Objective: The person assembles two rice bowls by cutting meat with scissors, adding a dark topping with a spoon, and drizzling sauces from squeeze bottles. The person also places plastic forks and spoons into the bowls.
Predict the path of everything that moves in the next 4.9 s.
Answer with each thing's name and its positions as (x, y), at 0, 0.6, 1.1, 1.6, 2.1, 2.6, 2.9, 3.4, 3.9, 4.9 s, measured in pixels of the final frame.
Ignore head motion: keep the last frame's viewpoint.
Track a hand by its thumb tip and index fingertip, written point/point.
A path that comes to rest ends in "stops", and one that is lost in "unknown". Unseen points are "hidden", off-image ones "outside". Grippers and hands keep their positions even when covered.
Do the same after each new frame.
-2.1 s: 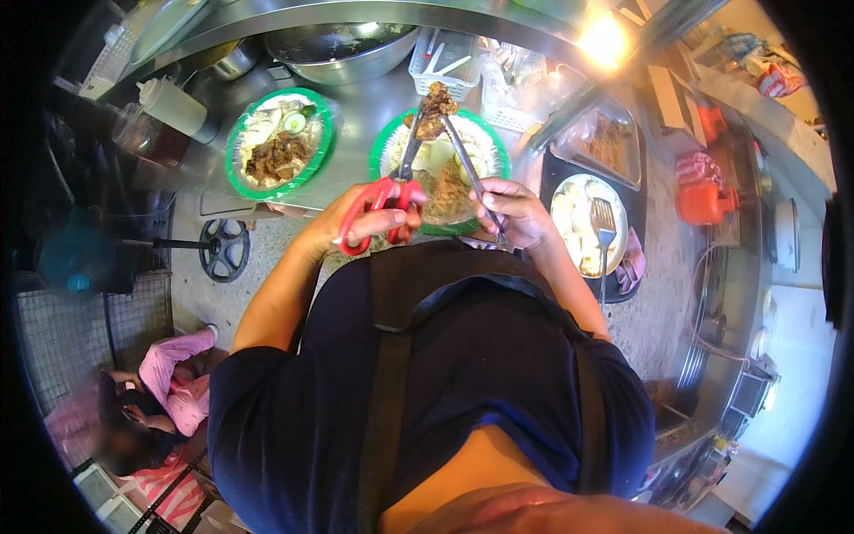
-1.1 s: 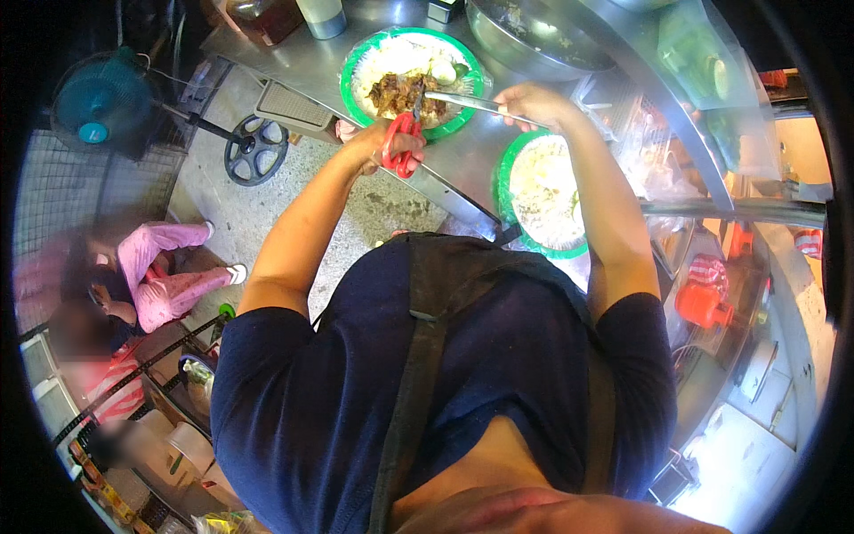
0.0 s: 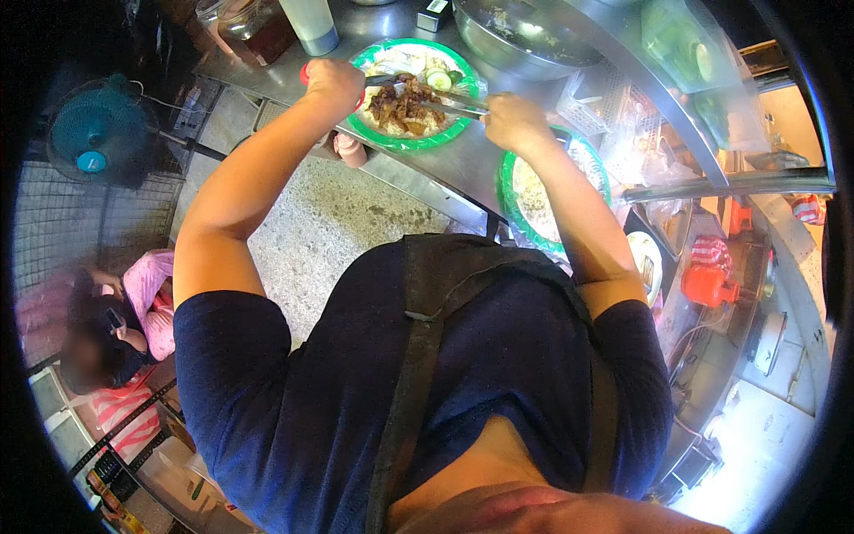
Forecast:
red-handled kitchen scissors: (350, 81) (340, 121) (457, 197) (570, 251) (570, 256) (629, 238) (638, 241) (591, 216) (596, 221) (502, 192)
metal tongs: (460, 105) (463, 116) (646, 240) (679, 228) (671, 213) (707, 260) (684, 258) (633, 221) (637, 230) (559, 183)
piece of grilled meat: hidden hidden hidden hidden hidden (718, 218) (681, 213) (632, 165) (627, 181) (531, 117)
left hand: (343, 92)/(338, 90) (333, 141)/(314, 130) (481, 210)/(459, 201) (575, 270)/(556, 256) (576, 272)/(556, 260) (632, 264)/(623, 237) (636, 262)/(638, 236) (595, 241)/(587, 242) (593, 243)/(602, 226) (510, 208)/(508, 183)
right hand: (495, 120)/(496, 117) (493, 134)/(498, 127) (655, 269)/(653, 262) (676, 245)/(673, 246) (669, 224)/(667, 227) (703, 273)/(700, 265) (680, 285)/(677, 272) (634, 247)/(622, 236) (638, 253)/(628, 238) (572, 213)/(557, 198)

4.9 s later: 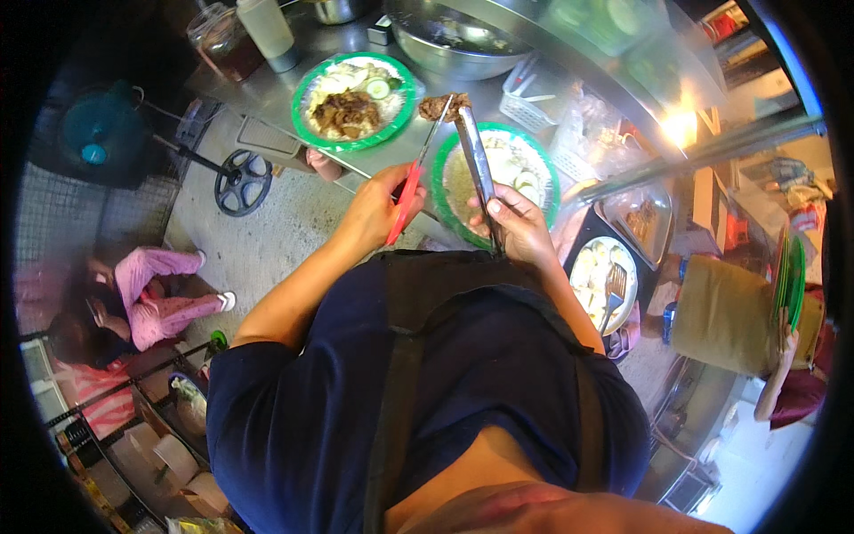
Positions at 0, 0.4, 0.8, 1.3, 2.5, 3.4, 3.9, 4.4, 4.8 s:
red-handled kitchen scissors: (412, 180) (354, 181) (335, 170) (346, 163) (348, 147) (314, 157) (340, 156) (423, 159) (511, 190)
metal tongs: (479, 171) (449, 131) (432, 107) (404, 112) (414, 118) (387, 114) (393, 117) (573, 206) (664, 272)
piece of grilled meat: (443, 107) (400, 91) (379, 93) (363, 105) (372, 106) (355, 102) hidden hidden hidden
left hand: (420, 195)/(421, 172) (359, 205)/(362, 176) (334, 193)/(346, 166) (351, 182)/(359, 177) (360, 151)/(367, 155) (322, 157)/(331, 163) (354, 152)/(349, 166) (427, 153)/(436, 168) (526, 184)/(511, 194)
right hand: (493, 201)/(479, 188) (462, 150)/(453, 146) (453, 122)/(446, 121) (424, 119)/(420, 122) (431, 131)/(425, 135) (409, 129)/(413, 117) (418, 137)/(420, 124) (581, 238)/(586, 224) (663, 293)/(662, 291)

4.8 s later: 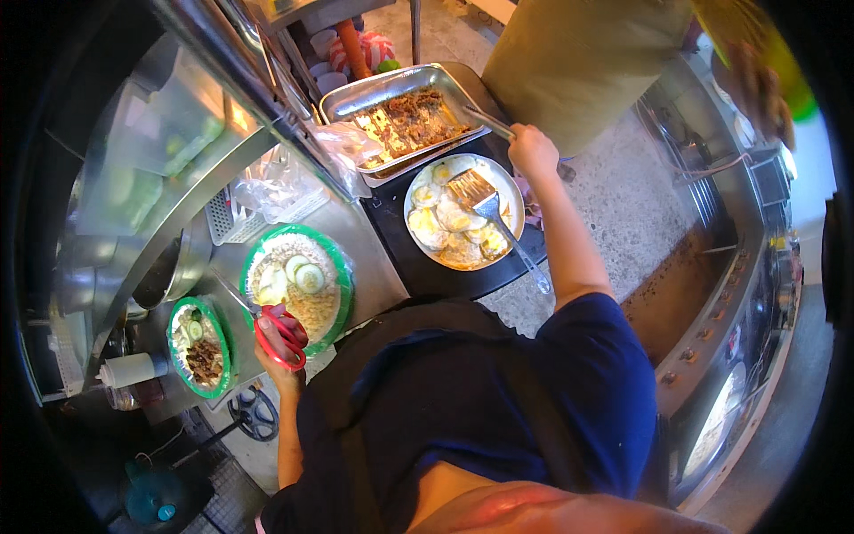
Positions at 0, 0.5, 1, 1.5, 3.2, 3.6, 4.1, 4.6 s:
red-handled kitchen scissors: (268, 323) (283, 328) (291, 319) (295, 326) (356, 272) (397, 270) (389, 203) (383, 149)
metal tongs: (491, 124) (446, 101) (456, 112) (434, 115) (390, 200) (460, 128) (441, 105) (412, 102)
piece of grilled meat: hidden hidden hidden (407, 115) (333, 201) hidden hidden hidden
left hand: (259, 319)/(282, 311) (278, 314)/(295, 312) (290, 305)/(301, 303) (296, 309)/(306, 310) (367, 270)/(373, 266) (414, 253)/(405, 274) (406, 138)/(394, 136) (424, 286)/(419, 266)
right hand: (514, 139)/(515, 136) (469, 110)/(470, 107) (480, 120)/(479, 112) (461, 119)/(458, 118) (428, 217)/(413, 208) (477, 150)/(473, 135) (438, 113)/(442, 122) (423, 118)/(424, 119)

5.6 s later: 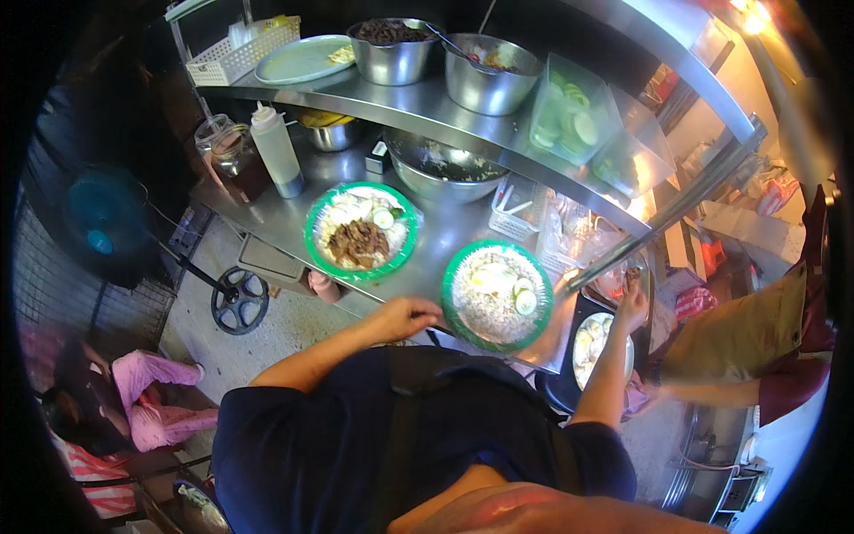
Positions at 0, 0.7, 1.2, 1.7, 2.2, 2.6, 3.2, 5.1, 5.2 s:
metal tongs: (631, 274) (634, 292) (634, 292) (634, 292) (634, 292) hidden hidden hidden hidden
steel pot of dark topping: (391, 49) (391, 51) (366, 60) (411, 271) (507, 380) (531, 413) (517, 392) (501, 377) (500, 377)
metal serving spoon: hidden hidden (326, 38) (326, 38) (326, 38) hidden hidden (455, 294) (454, 290)
left hand: (434, 319)/(437, 312) (381, 34)/(363, 44) (334, 52)/(329, 51) (353, 243)/(359, 221) (497, 369)/(496, 355) (506, 426)/(509, 419) (508, 433)/(509, 419) (466, 321)/(467, 322) (463, 315)/(465, 314)
right hand: (634, 288)/(631, 290) (550, 319)/(567, 301) (506, 243)/(508, 228) (483, 270)/(448, 260) (528, 418)/(511, 391) (549, 443)/(535, 418) (537, 425)/(524, 397) (528, 402)/(510, 385) (527, 403)/(509, 386)

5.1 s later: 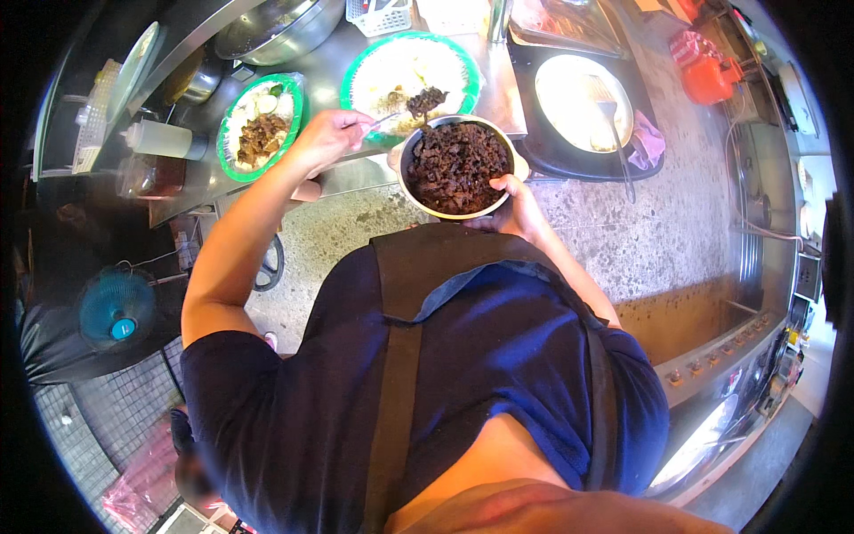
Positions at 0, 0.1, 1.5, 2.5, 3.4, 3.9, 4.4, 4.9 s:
steel pot of dark topping: (458, 167) (457, 168) (469, 164) (471, 167) stops
metal serving spoon: (394, 115) (392, 112) (427, 178) (390, 97) (424, 171) (387, 124) (383, 89) (383, 97)
left hand: (369, 131)/(377, 132) (367, 128)/(375, 125) (409, 182)/(419, 179) (354, 121)/(371, 101) (404, 178)/(417, 173) (372, 133)/(380, 130) (347, 126)/(362, 102) (349, 127)/(363, 106)
right hand: (495, 181)/(474, 170) (495, 182)/(474, 172) (504, 180)/(488, 170) (504, 188)/(488, 176) stops

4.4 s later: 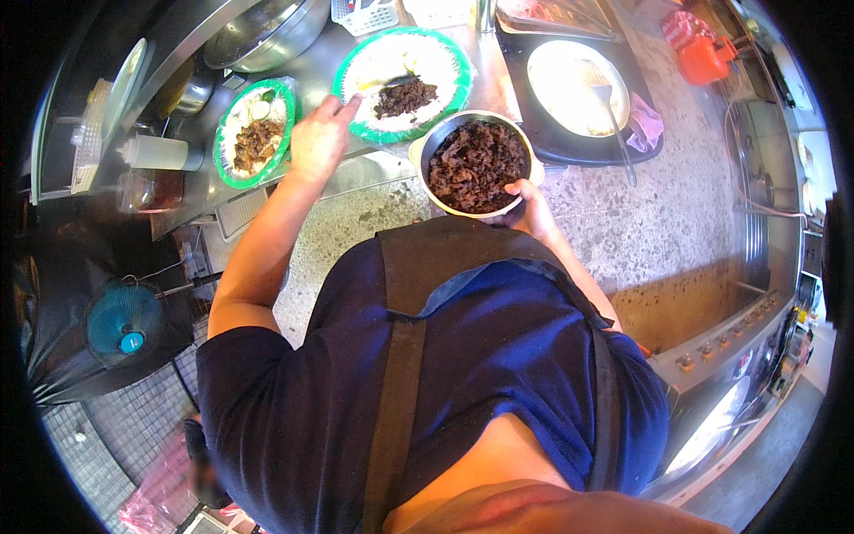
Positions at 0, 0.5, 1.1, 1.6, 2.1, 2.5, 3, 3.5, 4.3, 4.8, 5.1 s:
steel pot of dark topping: (476, 164) (474, 161) (466, 160) (467, 157) (474, 162) (482, 165) (492, 163) (459, 183) (228, 214) (132, 83) (144, 46)
metal serving spoon: (376, 87) (376, 95) (433, 176) (401, 144) (363, 82) (375, 94) (372, 94) (439, 181) (211, 240) (108, 118) hidden
left hand: (340, 125)/(354, 100) (343, 126)/(355, 104) (412, 181)/(424, 178) (378, 154)/(389, 148) (331, 127)/(344, 102) (341, 129)/(352, 107) (348, 124)/(360, 102) (411, 214)/(417, 194) (196, 234)/(190, 236) (104, 116)/(96, 128) (111, 71)/(108, 76)
right hand: (510, 187)/(492, 174) (507, 183)/(490, 171) (500, 183)/(483, 168) (502, 181)/(484, 167) (507, 187)/(490, 172) (516, 190)/(498, 175) (524, 186)/(505, 173) (498, 200)/(477, 190) (271, 183)/(258, 179) (303, 174)/(284, 163) (308, 179)/(292, 169)

